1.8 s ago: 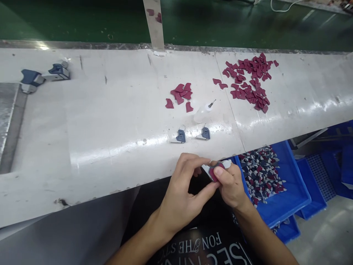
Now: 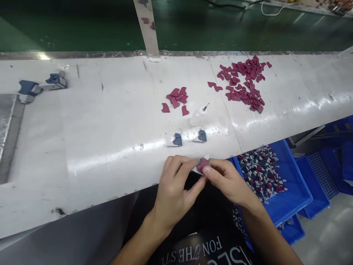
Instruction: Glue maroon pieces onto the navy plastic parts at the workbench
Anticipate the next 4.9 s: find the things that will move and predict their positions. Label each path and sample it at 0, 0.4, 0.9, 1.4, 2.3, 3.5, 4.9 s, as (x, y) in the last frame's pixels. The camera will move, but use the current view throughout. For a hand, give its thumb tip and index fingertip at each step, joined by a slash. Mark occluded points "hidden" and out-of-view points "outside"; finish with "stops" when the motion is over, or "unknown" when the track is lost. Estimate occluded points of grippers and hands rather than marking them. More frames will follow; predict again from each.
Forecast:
navy and white plastic part with maroon piece: (202, 165) (185, 157) hidden hidden (182, 154) stops
navy and white plastic part: (201, 136) (201, 136) (201, 136) (198, 138) (200, 159) (201, 161) (211, 182)
small maroon piece: hidden hidden (224, 111) (218, 143) (207, 160) (202, 160) (211, 187)
left hand: (201, 172)/(200, 164) (184, 161)/(182, 156) (196, 149)/(191, 138) (197, 144)/(197, 144) (193, 166)/(195, 163) (198, 168)/(198, 165) (210, 183)/(210, 181)
right hand: (202, 165)/(212, 179) (234, 115)/(231, 102) (225, 121)/(220, 115) (222, 147)/(215, 146) (205, 156)/(199, 153) (196, 166)/(204, 169) (208, 176)/(218, 193)

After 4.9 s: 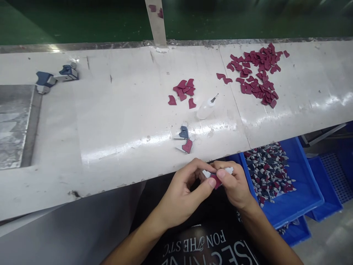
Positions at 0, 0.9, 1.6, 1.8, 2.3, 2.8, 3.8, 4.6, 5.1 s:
navy and white plastic part: (217, 176) (213, 175) (220, 145) (223, 125) (224, 120) stops
navy and white plastic part: (183, 132) (183, 132) (183, 132) (183, 132) (181, 131) (208, 150) (206, 149) (205, 149) (214, 161)
small maroon piece: (216, 180) (211, 178) (216, 148) (220, 126) (225, 120) stops
small maroon piece: hidden hidden hidden hidden hidden (250, 104) (212, 149) (208, 147) (217, 161)
left hand: (215, 177)/(216, 175) (219, 181)/(209, 196) (194, 157)/(189, 151) (192, 138)/(177, 128) (185, 131)/(178, 131) (206, 150)/(207, 148) (208, 153)/(203, 154) (207, 153)/(204, 155) (213, 170)/(214, 165)
right hand: (213, 170)/(223, 187) (213, 169)/(223, 188) (210, 143)/(224, 157) (222, 120)/(231, 125) (261, 110)/(259, 102) (255, 113)/(248, 106) (209, 146)/(211, 147) (206, 148)/(215, 156) (211, 162)/(218, 175)

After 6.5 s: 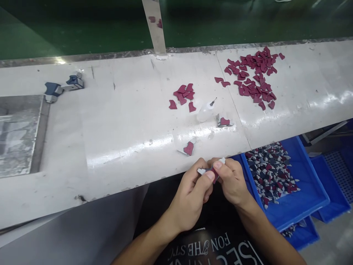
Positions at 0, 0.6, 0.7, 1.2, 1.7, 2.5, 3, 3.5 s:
navy and white plastic part: (212, 169) (211, 169) (212, 168) (211, 170) (210, 177) (209, 169) (223, 143) hidden
small maroon piece: (215, 174) (210, 171) (210, 172) (210, 177) (209, 182) (208, 172) (219, 146) hidden
left hand: (214, 168)/(205, 185) (217, 170)/(213, 183) (215, 168)/(211, 184) (212, 168)/(207, 186) (209, 176)/(202, 188) (211, 173)/(209, 181) (203, 167)/(201, 161) (191, 150)/(189, 144)
right hand: (213, 159)/(221, 182) (214, 159)/(218, 185) (215, 159)/(220, 184) (213, 165)/(220, 189) (212, 175)/(219, 193) (213, 161)/(218, 184) (219, 141)/(220, 153) (222, 124)/(231, 115)

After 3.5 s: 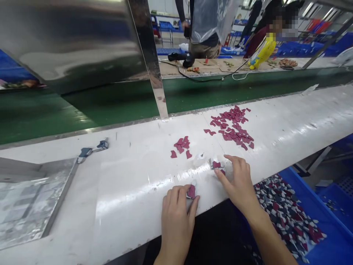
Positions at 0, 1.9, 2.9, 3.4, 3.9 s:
navy and white plastic part: (84, 154) hidden hidden hidden (196, 195)
navy and white plastic part: (102, 145) (125, 159) (183, 187) stops
small translucent glue bottle: (199, 160) (199, 160) (217, 175) (218, 179) (219, 183)
left hand: (193, 196)/(191, 189) (124, 158)/(122, 159) unknown
right hand: (216, 168)/(223, 158) (269, 179)/(271, 175) (212, 175)/(210, 166) unknown

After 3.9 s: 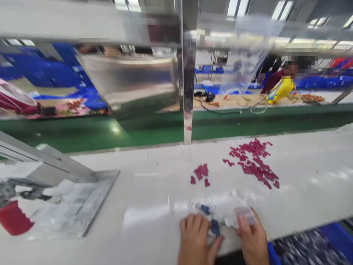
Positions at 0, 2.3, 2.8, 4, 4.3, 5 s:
small translucent glue bottle: (242, 218) outside outside outside outside outside
left hand: (215, 232)/(211, 230) outside outside outside outside outside
right hand: (239, 211)/(236, 216) outside outside outside outside outside

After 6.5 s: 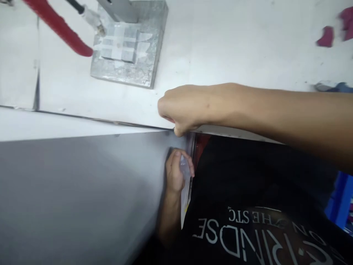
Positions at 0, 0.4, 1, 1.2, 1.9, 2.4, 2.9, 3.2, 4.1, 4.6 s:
small translucent glue bottle: (185, 166) (183, 162) (182, 153) (184, 153) (184, 154) (183, 155) (183, 158) stops
left hand: (180, 153)/(185, 163) (172, 151)/(186, 155) (178, 141)/(186, 143) (180, 141)/(188, 144) (181, 141)/(189, 144) (180, 141)/(188, 145) (181, 139)/(190, 142) (181, 136)/(187, 141) (178, 130)/(187, 141) (181, 132)/(186, 142)
right hand: (180, 133)/(178, 127) (182, 133)/(180, 128) (181, 133)/(184, 129) (183, 131)/(186, 128) (183, 131)/(185, 128) (176, 135)/(187, 134) (181, 137)/(184, 130) (178, 140)/(183, 130) unknown

